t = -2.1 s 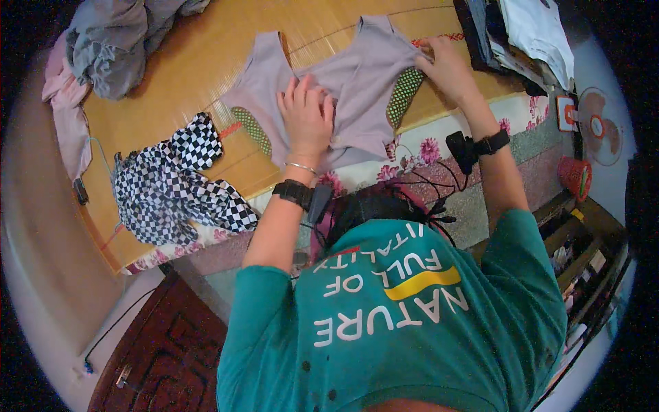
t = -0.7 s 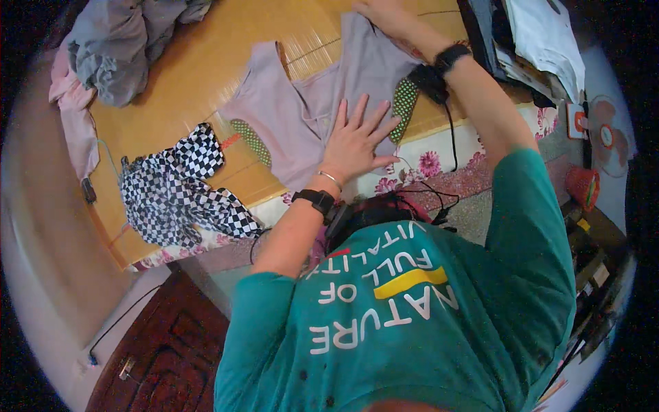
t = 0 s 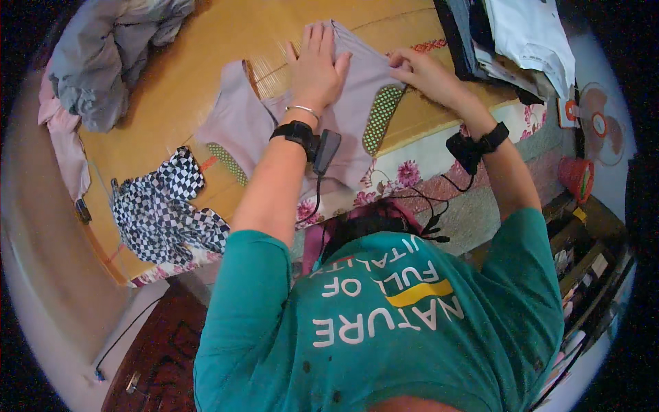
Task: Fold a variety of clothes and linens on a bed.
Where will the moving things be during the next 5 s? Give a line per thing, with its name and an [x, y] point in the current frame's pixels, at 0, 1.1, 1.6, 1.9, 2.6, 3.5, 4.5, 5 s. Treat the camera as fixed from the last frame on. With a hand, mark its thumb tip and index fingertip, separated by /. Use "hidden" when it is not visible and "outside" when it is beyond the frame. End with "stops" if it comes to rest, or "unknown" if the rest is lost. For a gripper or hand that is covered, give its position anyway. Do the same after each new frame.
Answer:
lilac top with green dotted patches: [309, 115] [307, 119] [299, 135] [297, 131] [300, 132] [301, 133] [301, 128] [310, 126]
left hand: [347, 54]/[331, 26] [317, 48]/[297, 27] [210, 128]/[200, 123] [210, 133]/[206, 130] [266, 143]/[247, 125] [303, 168]/[268, 141] [314, 160]/[316, 141] [320, 117]/[314, 108]
right hand: [391, 74]/[392, 66] [365, 120]/[372, 77] [324, 177]/[311, 163] [317, 178]/[310, 171] [318, 91]/[313, 78] [340, 141]/[328, 107] [354, 142]/[354, 129] [402, 76]/[418, 67]

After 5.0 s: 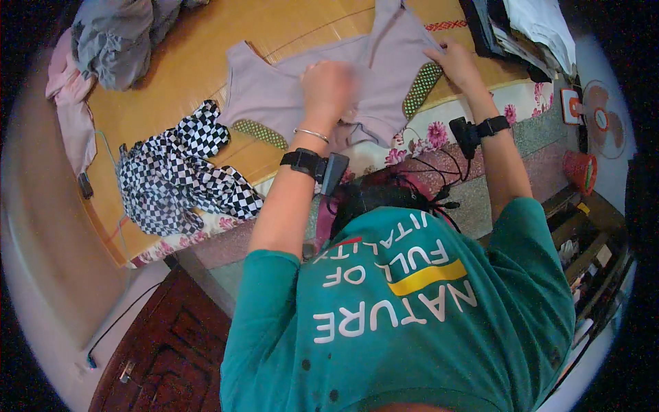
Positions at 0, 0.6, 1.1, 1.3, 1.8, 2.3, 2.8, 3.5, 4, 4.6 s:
lilac top with green dotted patches: [340, 91] [341, 90] [339, 88] [336, 88] [340, 88] [342, 90] [343, 90] [288, 105] [280, 98] [279, 104]
left hand: [352, 79]/[347, 71] [345, 77]/[338, 72] [382, 130]/[366, 91] [373, 135]/[353, 95] [332, 148]/[318, 123] [383, 151]/[374, 118] [381, 146]/[376, 116] [368, 150]/[341, 124] [330, 143]/[342, 132] [242, 130]/[237, 131]
right hand: [426, 51]/[439, 46] [440, 52]/[451, 52] [389, 73]/[384, 43] [393, 68]/[388, 38] [442, 56]/[459, 45] [437, 57]/[444, 58] [440, 55]/[441, 57] [269, 40]/[270, 38] [236, 105]/[240, 93] [344, 169]/[318, 158]

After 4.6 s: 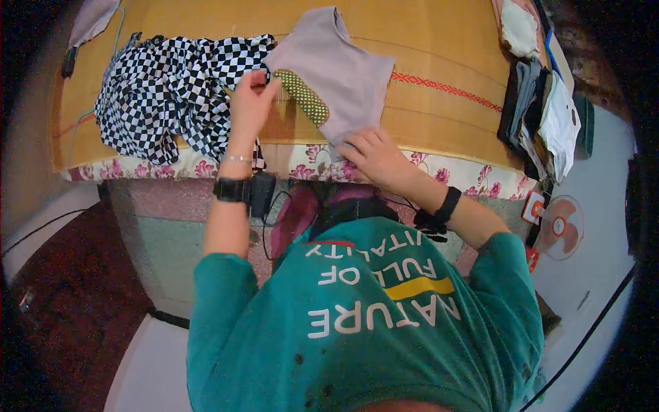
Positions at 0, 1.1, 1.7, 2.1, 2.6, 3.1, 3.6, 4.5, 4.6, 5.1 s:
lilac top with green dotted patches: [335, 82] [366, 92] [360, 93] [360, 91] [367, 92] [370, 98] [384, 113] [326, 94] [326, 94] [331, 99]
left hand: [285, 83]/[272, 83] [345, 65]/[341, 43] [327, 40]/[317, 38] [321, 32]/[308, 33] [374, 126]/[367, 91] [401, 105]/[393, 75] [376, 111]/[384, 101] [340, 130]/[334, 99] [334, 131]/[325, 97] [304, 140]/[276, 121]
right hand: [357, 169]/[343, 148] [386, 106]/[385, 81] [387, 112]/[387, 85] [389, 116]/[392, 88] [397, 116]/[402, 87] [424, 125]/[424, 121] [437, 112]/[421, 116] [354, 113]/[346, 91] [359, 111]/[351, 87] [367, 108]/[378, 84]

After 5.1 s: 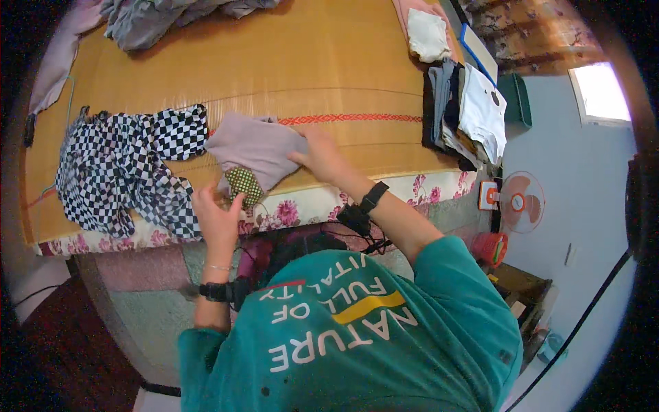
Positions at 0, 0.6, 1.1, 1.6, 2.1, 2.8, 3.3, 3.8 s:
lilac top with green dotted patches: [255, 154] [255, 153] [273, 143] [342, 79] [423, 40] [427, 38] stops
left hand: [240, 197]/[212, 184] [242, 192]/[234, 202] [272, 173]/[279, 171] [309, 150]/[302, 144] [283, 110]/[271, 89] [273, 117]/[265, 96] stops
right hand: [290, 155]/[297, 130] [295, 149]/[297, 142] [328, 138]/[310, 142] [351, 85]/[345, 69] [434, 41]/[434, 31] [447, 42]/[457, 33] [405, 45]/[422, 32] [402, 41]/[418, 25]

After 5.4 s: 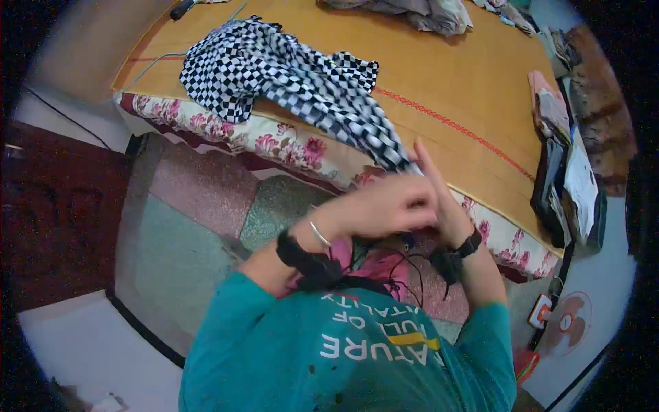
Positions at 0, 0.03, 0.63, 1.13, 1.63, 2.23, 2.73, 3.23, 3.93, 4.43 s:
black and white checkered shirt: [283, 80] [291, 88] [373, 249] [429, 342] [415, 358] [369, 276] [368, 253] [362, 251] [362, 252] [405, 257]
left hand: [429, 220]/[424, 214] [430, 244]/[425, 237] [314, 213]/[314, 208] [362, 212]/[370, 206] [391, 248]/[392, 247] [316, 265]/[317, 248] [326, 247]/[329, 229] [309, 225]/[309, 226] [313, 253]/[311, 237] [277, 167]/[273, 158]
right hand: [415, 150]/[384, 153] [414, 155]/[384, 157] [529, 333]/[525, 324] [505, 376]/[503, 371] outside [424, 313]/[428, 305] [399, 272]/[403, 257] [406, 266]/[409, 262] [409, 272]/[412, 268] [540, 251]/[541, 239]

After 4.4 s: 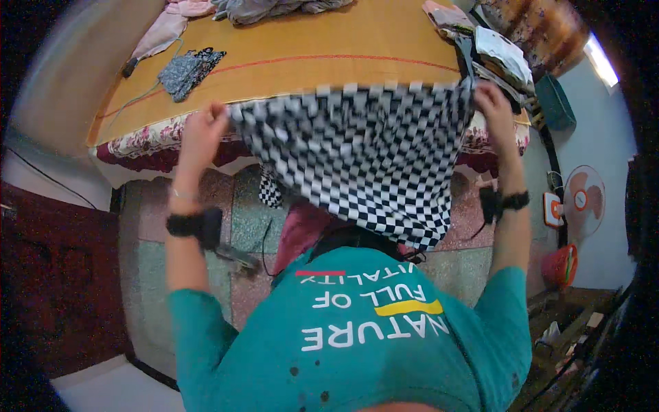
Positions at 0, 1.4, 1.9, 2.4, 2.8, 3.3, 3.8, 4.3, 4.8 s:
black and white checkered shirt: [360, 154] [340, 101] [338, 100] [341, 98] [350, 99] [340, 19] [455, 10] [304, 27] [308, 58]
left hand: [225, 113]/[222, 111] [273, 92]/[269, 86] [316, 86]/[315, 81] [325, 89]/[333, 82] [268, 107]/[257, 111] outside unknown
right hand: [475, 92]/[471, 87] [420, 91]/[420, 85] [379, 72]/[382, 70] [409, 104]/[398, 91] [440, 113]/[434, 100] [488, 6]/[484, 3] [552, 25]/[554, 23] [326, 57]/[311, 36] [421, 117]/[411, 97]

